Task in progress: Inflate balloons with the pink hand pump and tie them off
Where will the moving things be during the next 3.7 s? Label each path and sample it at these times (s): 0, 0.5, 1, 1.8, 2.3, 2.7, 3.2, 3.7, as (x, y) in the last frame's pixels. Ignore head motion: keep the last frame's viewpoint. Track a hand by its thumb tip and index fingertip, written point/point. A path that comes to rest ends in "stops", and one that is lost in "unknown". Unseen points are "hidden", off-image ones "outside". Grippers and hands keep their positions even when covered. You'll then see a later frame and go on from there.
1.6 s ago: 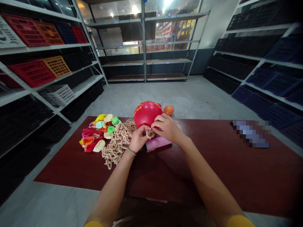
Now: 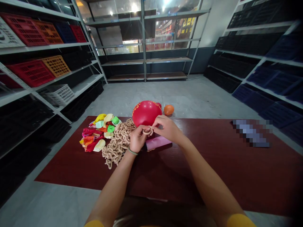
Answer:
red balloon with gold print: (147, 113) (147, 114) (146, 115) (147, 115) (146, 115) (152, 115) (155, 110) (151, 108)
beige C-shaped clip: (149, 132) (151, 128) (149, 128) (150, 127) (150, 127) (155, 129) (154, 127) hidden
left hand: (149, 130)/(150, 129) (147, 128)/(148, 128) (148, 128)/(149, 129) (146, 126)/(147, 129) (138, 124)/(147, 130) (152, 129)/(150, 131) (150, 127)/(149, 129) (161, 119)/(156, 108)
right hand: (154, 127)/(155, 129) (156, 125)/(157, 127) (156, 122)/(157, 124) (155, 124)/(155, 125) (153, 125)/(153, 127) (158, 127)/(158, 129) (162, 128)/(160, 125) (171, 125)/(170, 121)

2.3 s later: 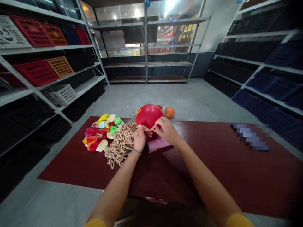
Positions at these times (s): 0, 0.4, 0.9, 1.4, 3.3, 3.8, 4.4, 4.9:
red balloon with gold print: (149, 116) (154, 116) (155, 113) (158, 109) stops
pink hand pump: (159, 144) (159, 144) (159, 144) (159, 144) (159, 135) (163, 136) (160, 138) (160, 138)
cream balloon: (102, 146) (102, 146) (102, 146) (102, 146) (121, 131) (134, 121) (119, 121) (121, 121)
left hand: (141, 125)/(149, 131) (155, 130)/(153, 132) (153, 128)/(151, 130) (163, 121)/(158, 110) (115, 125)/(119, 124) (130, 121)/(136, 118) (132, 124)/(123, 117) (137, 125)/(124, 118)
right hand: (156, 127)/(156, 128) (161, 128)/(160, 130) (165, 129)/(163, 126) (173, 127)/(172, 123) (160, 142)/(161, 129) (166, 143)/(166, 131) (164, 145)/(164, 133) (164, 145)/(163, 133)

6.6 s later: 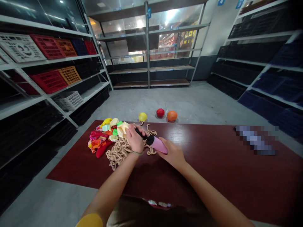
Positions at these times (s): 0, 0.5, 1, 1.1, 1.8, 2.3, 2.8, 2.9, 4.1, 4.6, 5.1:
cream balloon: (124, 129) (127, 112) (104, 105) (114, 104) (122, 104) (104, 105) (109, 117) (106, 106) (96, 115) (118, 115) (127, 106)
left hand: (130, 124)/(134, 127) (140, 119)/(142, 125) (124, 111)/(124, 116) (135, 114)/(135, 120) (139, 115)/(140, 122) (127, 113)/(129, 120) (127, 112)/(130, 119) (128, 110)/(131, 118) (120, 112)/(121, 117) (134, 119)/(137, 125) (141, 121)/(144, 127)
right hand: (160, 150)/(159, 138) (161, 148)/(163, 139) (160, 148)/(162, 140) (160, 148)/(163, 139) (161, 147)/(163, 139) (159, 148)/(161, 140) (157, 149)/(159, 140) (158, 149)/(159, 139) (160, 148)/(162, 140) (162, 147)/(164, 140) (165, 146)/(166, 139)

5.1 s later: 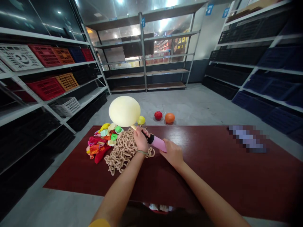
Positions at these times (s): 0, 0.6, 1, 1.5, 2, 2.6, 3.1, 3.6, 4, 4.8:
cream balloon: (125, 111) (107, 117) (98, 128) (124, 110) (107, 114) (95, 120) (81, 115) (116, 103) (116, 115) (102, 127)
left hand: (138, 124)/(141, 130) (129, 123)/(131, 128) (117, 119)/(120, 124) (132, 124)/(135, 130) (132, 123)/(136, 129) (127, 115)/(131, 121) (117, 110)/(120, 115) (125, 119)/(128, 125) (134, 127)/(136, 132) (131, 124)/(134, 129)

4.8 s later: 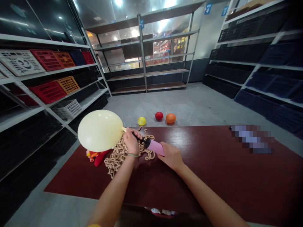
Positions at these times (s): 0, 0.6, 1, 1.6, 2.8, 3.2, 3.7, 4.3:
cream balloon: (100, 131) (109, 116) (100, 119) (101, 111) (109, 115) (110, 115) (90, 105) (85, 118)
left hand: (130, 126)/(133, 132) (137, 125)/(140, 131) (122, 115)/(124, 121) (124, 111)/(127, 117) (131, 113)/(133, 119) (138, 120)/(141, 126) (120, 110)/(123, 115) (118, 112)/(122, 117)

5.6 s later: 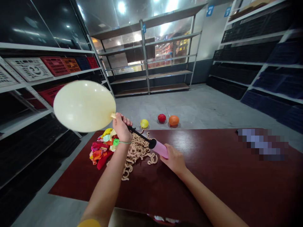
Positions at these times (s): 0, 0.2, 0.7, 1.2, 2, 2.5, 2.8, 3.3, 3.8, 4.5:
pink hand pump: (156, 146) (158, 144) (156, 146) (156, 146) (162, 143) (162, 146) (159, 148) (156, 153) (154, 158) (157, 157)
cream balloon: (85, 106) (107, 125) (88, 119) (116, 97) (124, 106) (111, 132) (93, 130) (103, 119) (150, 125) (161, 126)
left hand: (118, 111)/(122, 117) (140, 119)/(142, 125) (117, 111)/(121, 117) (129, 118)/(130, 124) (143, 123)/(148, 128) (140, 129)/(147, 131) (127, 127)/(134, 130) (126, 128)/(129, 134) (148, 144)/(146, 152) (151, 147)/(149, 149)
right hand: (162, 154)/(163, 146) (164, 152)/(166, 145) (162, 153)/(164, 145) (163, 154)/(164, 146) (163, 152)/(166, 141) (162, 156)/(165, 144) (161, 157)/(163, 145) (164, 158)/(161, 148) (163, 157)/(156, 151) (151, 141)/(144, 137)

